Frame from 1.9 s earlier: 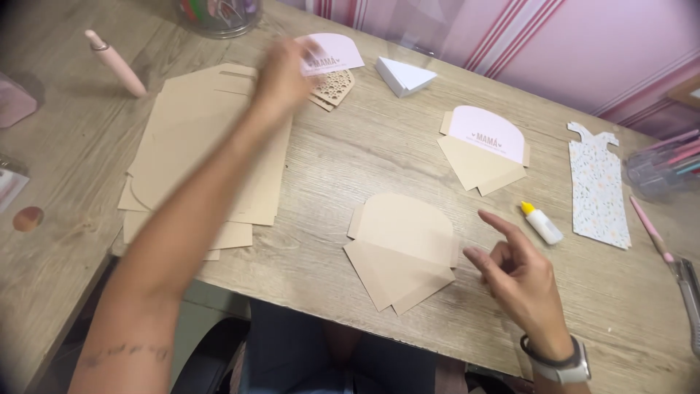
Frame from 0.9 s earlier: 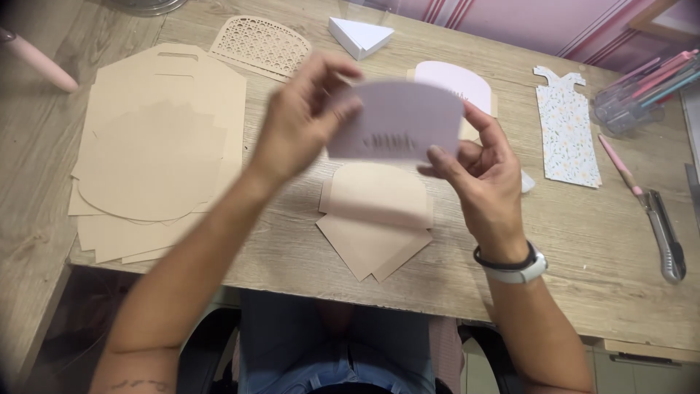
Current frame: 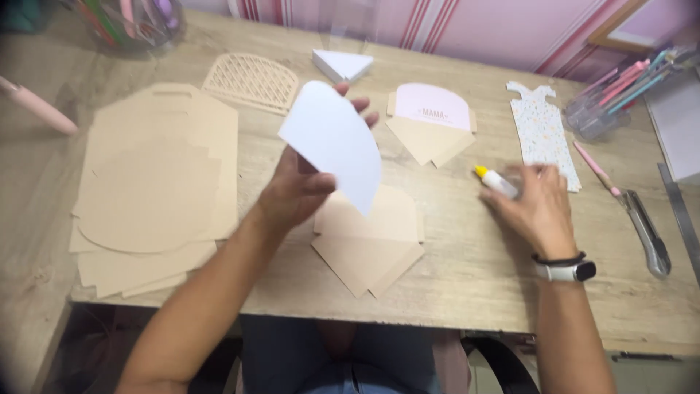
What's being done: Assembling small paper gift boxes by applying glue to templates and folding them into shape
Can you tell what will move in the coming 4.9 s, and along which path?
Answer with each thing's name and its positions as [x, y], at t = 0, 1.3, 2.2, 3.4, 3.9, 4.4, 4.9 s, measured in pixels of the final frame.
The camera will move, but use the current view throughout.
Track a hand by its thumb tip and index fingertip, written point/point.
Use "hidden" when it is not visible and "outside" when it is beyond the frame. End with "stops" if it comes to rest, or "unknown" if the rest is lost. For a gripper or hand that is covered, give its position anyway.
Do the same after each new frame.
pink MAMÁ label card: [334, 142] [334, 142] [344, 152] [348, 165] [350, 161] [342, 153] [331, 142]
white glue bottle with yellow tip: [498, 183] [388, 204] [372, 170] [393, 111] [410, 124] [415, 149] [407, 181]
left hand: [336, 185]/[341, 90] [324, 181]/[349, 103] [342, 198]/[359, 111] [354, 207]/[370, 128] [347, 204]/[362, 114] [335, 189]/[354, 104] [326, 177]/[341, 97]
right hand: [483, 196]/[505, 168] [382, 208]/[388, 195] [366, 171]/[375, 158] [386, 109]/[398, 105] [404, 119]/[415, 125] [411, 145]/[419, 149] [406, 181]/[409, 179]

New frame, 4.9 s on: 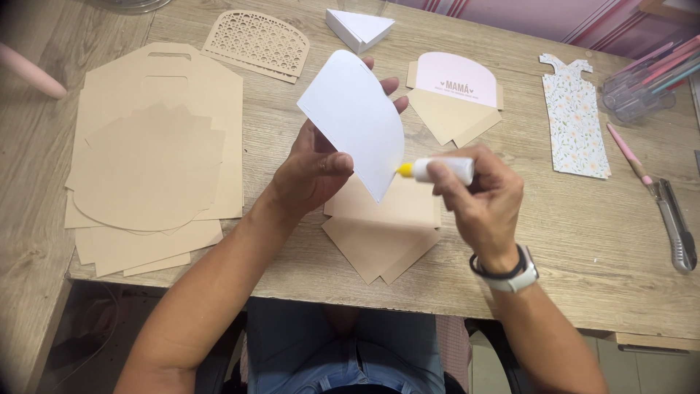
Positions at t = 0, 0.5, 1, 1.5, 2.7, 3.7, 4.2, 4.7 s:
pink MAMÁ label card: [354, 120] [353, 119] [364, 134] [376, 150] [407, 159] [418, 196] [398, 188] [389, 191]
white glue bottle with yellow tip: [440, 170] [439, 172] [448, 123] [437, 86] [681, 90] [616, 81] hidden hidden
left hand: [350, 164]/[365, 67] [351, 161]/[365, 64] [356, 172]/[379, 76] [371, 195]/[399, 107] [401, 203]/[415, 111] [396, 196]/[447, 146] [395, 270]/[390, 244] [371, 240]/[388, 221]
right hand: [435, 168]/[437, 164] [432, 174]/[436, 165] [440, 118]/[446, 119] [425, 80]/[434, 77] [658, 82]/[677, 89] [428, 160]/[431, 155] [424, 159]/[423, 167] [412, 162]/[413, 169]

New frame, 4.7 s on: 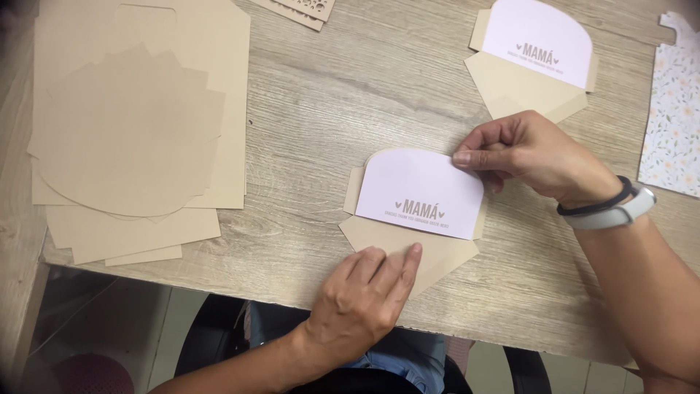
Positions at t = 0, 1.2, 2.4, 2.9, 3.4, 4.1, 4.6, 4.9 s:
left hand: [392, 262]/[418, 245] [387, 273]/[416, 233] [396, 271]/[419, 230] [397, 271]/[419, 230] [341, 256]/[417, 213] [369, 208]/[385, 170] [369, 217]/[384, 167] [372, 228]/[387, 133]
right hand: [457, 160]/[456, 169] [450, 161]/[450, 167] [452, 170]/[466, 155] [450, 168]/[468, 160] [479, 163]/[494, 148] [438, 220]/[446, 176] [431, 240]/[485, 176] [375, 254]/[378, 184]

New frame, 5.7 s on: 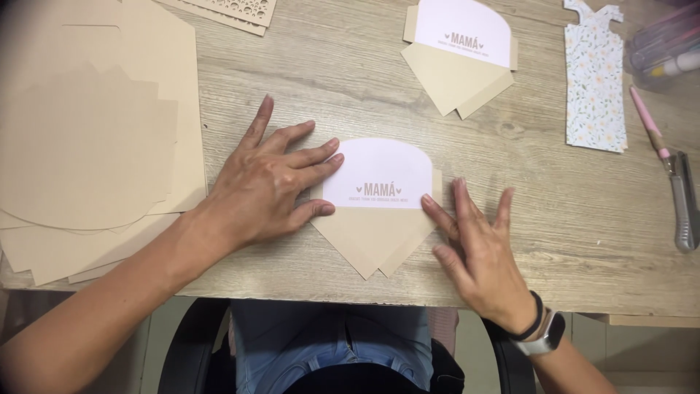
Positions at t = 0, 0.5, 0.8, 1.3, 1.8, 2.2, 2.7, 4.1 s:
pink MAMÁ label card: [380, 173] [380, 173] [380, 173] [380, 173] [380, 173] [380, 173] [380, 173] [385, 201]
kraft paper box template: [376, 212] [376, 212] [376, 212] [376, 212] [376, 212] [376, 212] [376, 212] [407, 234]
left hand: [333, 214]/[343, 161] [394, 196]/[401, 137] [396, 203]/[398, 136] [387, 194]/[389, 138] [337, 202]/[332, 144] [337, 209]/[334, 148] [332, 200]/[331, 152] [380, 252]/[283, 162]
right hand: [430, 243]/[461, 179] [397, 206]/[427, 140] [415, 255]/[453, 189] [403, 184]/[426, 127] [360, 230]/[352, 179] [426, 233]/[437, 174] [423, 191]/[448, 130] [480, 240]/[498, 220]

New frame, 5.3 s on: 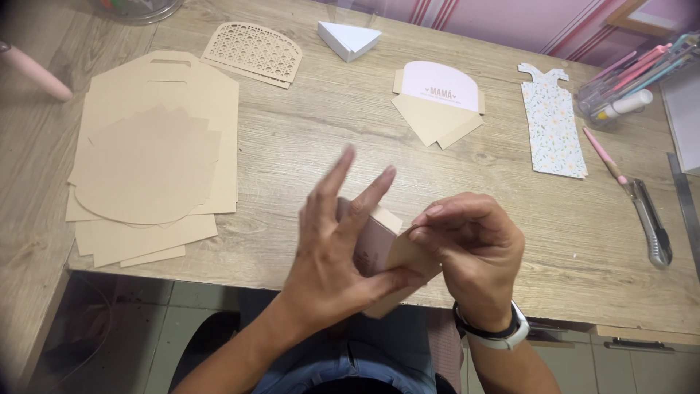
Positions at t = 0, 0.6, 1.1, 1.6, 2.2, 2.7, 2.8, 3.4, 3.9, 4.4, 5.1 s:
pink MAMÁ label card: [372, 243] hidden hidden hidden hidden hidden hidden hidden hidden [361, 231] [373, 231]
kraft paper box template: [396, 250] [375, 253] [379, 262] [357, 244] [357, 246] [343, 277] [342, 315] hidden hidden [398, 221] [390, 218]
left hand: [415, 278]/[387, 174] [406, 265]/[391, 246] [400, 282]/[395, 232] [355, 268]/[320, 237] [355, 270]/[322, 243] [353, 245]/[330, 234] [342, 207]/[326, 201] [348, 316]/[348, 287] [345, 380]/[353, 370] [369, 230]/[373, 192] [376, 226]/[379, 198]
right hand: [413, 233]/[435, 222] [396, 259]/[404, 246] [385, 279]/[403, 249] [419, 248]/[435, 225] [391, 266]/[399, 241] [382, 269]/[379, 241] [382, 246]/[377, 218] [359, 322]/[351, 295] [392, 322]/[378, 298] [424, 232]/[452, 178] [404, 224]/[407, 198]

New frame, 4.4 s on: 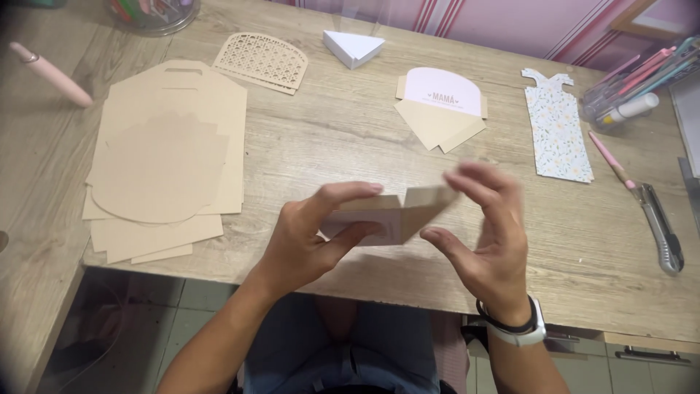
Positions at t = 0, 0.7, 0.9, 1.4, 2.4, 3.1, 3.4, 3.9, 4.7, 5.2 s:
pink MAMÁ label card: [361, 228] [373, 228] [373, 229] [375, 232] hidden hidden hidden [367, 205] [381, 178] hidden
kraft paper box template: [396, 219] [389, 216] [388, 216] [394, 225] [374, 234] [345, 181] [347, 179] [374, 176] [381, 142] [378, 149]
left hand: [369, 227]/[372, 190] [375, 223]/[378, 196] [378, 220]/[381, 193] [381, 220]/[389, 188] [315, 215]/[313, 215] [270, 155]/[271, 152] [271, 161]/[275, 157] [299, 178]/[299, 175] [334, 148]/[328, 134] [332, 154]/[336, 141]
right hand: [423, 231]/[450, 177] [403, 222]/[406, 196] [403, 224]/[398, 201] [410, 221]/[406, 197] [413, 248]/[425, 205] [384, 263]/[425, 239] [394, 240]/[405, 229] [425, 213]/[434, 198] [434, 159]/[442, 142] [431, 197]/[426, 203]

